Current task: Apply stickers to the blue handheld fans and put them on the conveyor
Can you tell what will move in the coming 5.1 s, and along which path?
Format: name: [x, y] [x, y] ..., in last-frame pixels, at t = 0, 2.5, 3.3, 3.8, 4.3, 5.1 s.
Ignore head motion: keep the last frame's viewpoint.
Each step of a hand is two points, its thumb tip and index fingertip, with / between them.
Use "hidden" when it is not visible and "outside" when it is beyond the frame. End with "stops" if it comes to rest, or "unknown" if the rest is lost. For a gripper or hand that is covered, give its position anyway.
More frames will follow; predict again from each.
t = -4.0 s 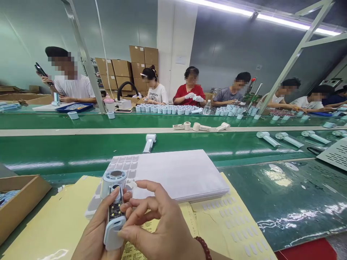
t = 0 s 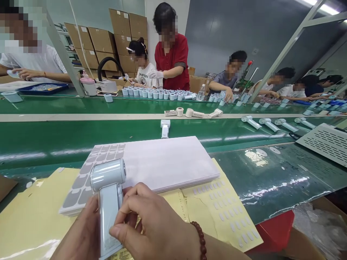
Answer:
light blue handheld fan: [110, 202] [109, 131] stops
light blue handheld fan: hidden hidden [41, 116] [74, 178] [97, 200] [96, 203]
gray film sticker: hidden [123, 153] [122, 147] [119, 142] [93, 238] [91, 241]
right hand: [110, 237]/[116, 234] [128, 155]/[124, 142] [122, 144]/[127, 134] [116, 138]/[125, 124] [73, 258]/[112, 189] [70, 259]/[112, 190]

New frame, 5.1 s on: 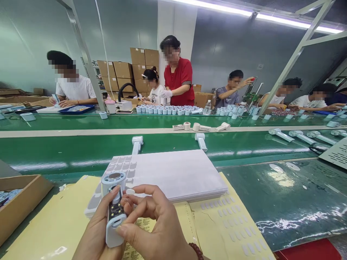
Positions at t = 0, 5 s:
light blue handheld fan: [115, 206] [101, 168]
left hand: [120, 190]/[121, 188] [106, 171]/[107, 167]
right hand: [102, 241]/[129, 193] [145, 183]/[143, 166]

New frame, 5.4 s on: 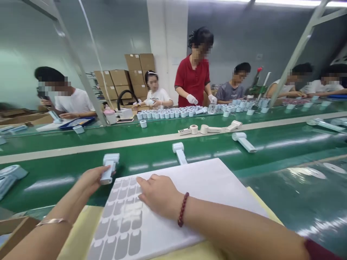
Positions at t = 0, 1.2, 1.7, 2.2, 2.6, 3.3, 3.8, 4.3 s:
light blue handheld fan: [110, 168] [123, 164] stops
light blue handheld fan: [9, 180] hidden [80, 173] [103, 245] outside outside stops
gray film sticker: hidden [136, 191] [140, 180] outside outside outside outside outside
right hand: [140, 198]/[137, 180] [147, 189]/[138, 180] [144, 177]/[144, 164] outside/[133, 232] unknown

